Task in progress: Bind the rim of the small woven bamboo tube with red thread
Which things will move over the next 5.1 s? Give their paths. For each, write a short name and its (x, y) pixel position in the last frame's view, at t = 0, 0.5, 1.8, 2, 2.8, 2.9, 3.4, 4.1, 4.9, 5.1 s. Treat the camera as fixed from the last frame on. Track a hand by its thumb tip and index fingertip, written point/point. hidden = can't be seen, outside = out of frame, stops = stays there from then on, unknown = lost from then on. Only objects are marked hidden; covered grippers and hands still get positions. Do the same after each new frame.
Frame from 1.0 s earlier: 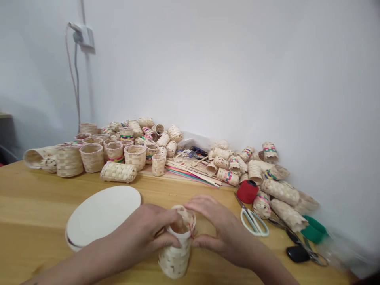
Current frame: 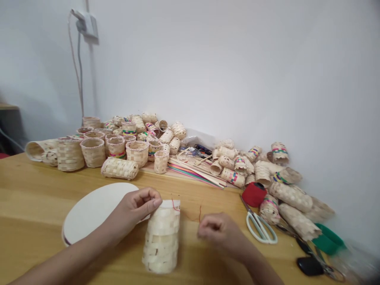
small woven bamboo tube: (162, 237) (174, 237) (182, 228) (180, 227) (183, 224) (182, 227) (178, 227) (180, 226) (180, 222) (182, 222)
red thread: (198, 219) (200, 224) (200, 224) (202, 226) (214, 226) (215, 226) (215, 227) (205, 235) (213, 212) (214, 212)
left hand: (165, 200)/(157, 209) (168, 242)/(164, 253) (171, 249)/(170, 254) (172, 244)/(169, 252) (170, 242)/(167, 255) (170, 243)/(172, 255) (171, 238)/(173, 239) (172, 248)/(172, 252) (171, 239)/(172, 246) (173, 243)/(173, 248)
right hand: (197, 229)/(197, 232) (222, 199)/(219, 188) (196, 244)/(190, 226) (200, 227)/(200, 237) (219, 227)/(215, 233) (220, 223)/(216, 230) (224, 224)/(220, 231) (208, 214)/(201, 206) (189, 248)/(184, 238) (190, 244)/(187, 241)

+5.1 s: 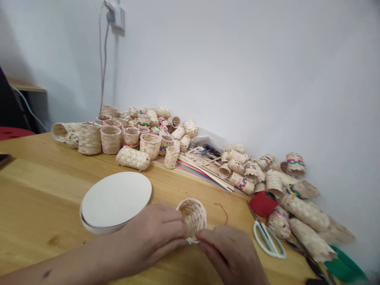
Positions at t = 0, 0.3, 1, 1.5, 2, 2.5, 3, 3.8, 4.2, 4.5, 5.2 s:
small woven bamboo tube: (191, 220) (192, 221) (191, 220) (191, 215) (197, 216) (186, 225) (187, 228) (187, 227) (185, 234) (181, 240) (184, 239)
red thread: (224, 215) (225, 216) (223, 218) (224, 218) (224, 215) (216, 219) (217, 209) (218, 208) (219, 209) stops
left hand: (186, 239)/(184, 244) (180, 238)/(179, 245) (179, 232)/(179, 239) (177, 217)/(192, 212) (179, 240)/(196, 200) (186, 237)/(190, 194) (183, 245)/(191, 199) (183, 243)/(192, 200) (189, 247)/(195, 203) (189, 237)/(194, 233) (185, 229)/(181, 238)
right hand: (204, 244)/(199, 240) (203, 241)/(198, 246) (204, 242)/(192, 240) (194, 236)/(193, 242) (200, 233)/(194, 237) (226, 208)/(223, 199) (207, 234)/(201, 237) (202, 236)/(198, 239) (204, 234)/(199, 239) (203, 238)/(199, 245) (200, 241)/(195, 250)

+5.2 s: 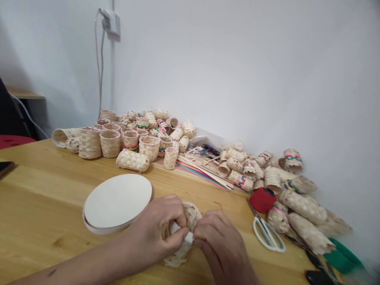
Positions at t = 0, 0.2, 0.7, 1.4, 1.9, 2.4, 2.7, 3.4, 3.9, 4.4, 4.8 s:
small woven bamboo tube: (183, 235) (183, 235) (185, 231) (187, 227) (189, 227) (186, 234) (186, 235) (186, 234) (186, 234) (186, 236) (186, 233)
left hand: (184, 226)/(180, 234) (183, 227)/(180, 235) (184, 225)/(190, 233) (189, 234)/(186, 243) (191, 236)/(193, 237) (188, 236)/(189, 241) (187, 234)/(187, 242) (186, 228)/(189, 238) (186, 231)/(192, 232) (186, 227)/(185, 236) (183, 229)/(183, 237)
right hand: (199, 237)/(195, 245) (198, 240)/(193, 238) (195, 238)/(192, 241) (202, 232)/(196, 239) (198, 234)/(196, 240) (206, 233)/(203, 242) (207, 233)/(202, 243) (196, 240)/(196, 245) (204, 233)/(201, 244) (203, 235)/(198, 246) (194, 240)/(190, 239)

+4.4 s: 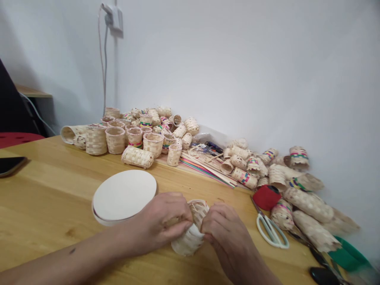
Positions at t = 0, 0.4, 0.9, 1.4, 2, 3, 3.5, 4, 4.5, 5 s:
small woven bamboo tube: (191, 230) (191, 226) (190, 226) (190, 222) (193, 221) (189, 225) (191, 222) (192, 231) (190, 230) (187, 231)
left hand: (191, 221)/(190, 229) (188, 223)/(189, 230) (191, 222)/(195, 227) (196, 231)/(195, 238) (194, 231)/(195, 235) (192, 222)/(193, 232) (196, 230)/(197, 240) (193, 238)/(201, 238) (187, 227)/(184, 233) (190, 222)/(191, 230)
right hand: (207, 229)/(203, 239) (200, 233)/(195, 232) (205, 226)/(200, 236) (205, 232)/(198, 228) (207, 229)/(204, 236) (203, 228)/(198, 235) (202, 233)/(198, 229) (212, 233)/(207, 243) (209, 234)/(204, 240) (201, 233)/(197, 239)

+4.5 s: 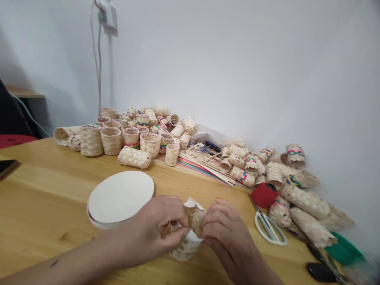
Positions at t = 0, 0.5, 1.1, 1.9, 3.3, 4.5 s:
left hand: (185, 228)/(181, 234) (188, 223)/(189, 231) (188, 226)/(185, 236) (185, 219)/(194, 216) (185, 215)/(189, 222) (189, 226)/(191, 231)
right hand: (208, 234)/(202, 241) (199, 234)/(195, 240) (203, 239)/(200, 249) (206, 235)/(201, 242) (205, 229)/(202, 237) (208, 236)/(204, 241)

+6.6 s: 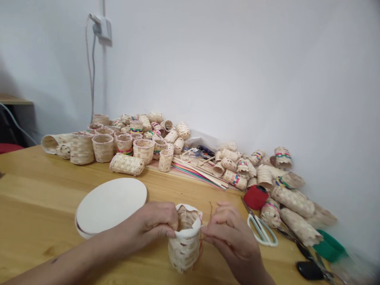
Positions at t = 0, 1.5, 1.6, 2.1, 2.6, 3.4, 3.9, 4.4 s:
small woven bamboo tube: (185, 238) (184, 231) (185, 230) (185, 227) (173, 221) (188, 228) stops
red thread: (202, 231) (194, 248) (196, 252) (199, 244) (186, 219) (216, 236) (222, 223) (227, 211)
left hand: (178, 233)/(172, 242) (182, 241)/(185, 239) (182, 238)/(188, 235) (185, 236)/(181, 242) (172, 205)/(167, 216) (184, 246)/(182, 250) (185, 246)/(184, 256) (183, 239)/(181, 254)
right hand: (208, 233)/(201, 231) (202, 237)/(197, 246) (202, 235)/(198, 245) (209, 219)/(201, 205) (186, 251)/(182, 222) (225, 216)/(218, 205) (210, 247)/(195, 247) (201, 243)/(191, 246)

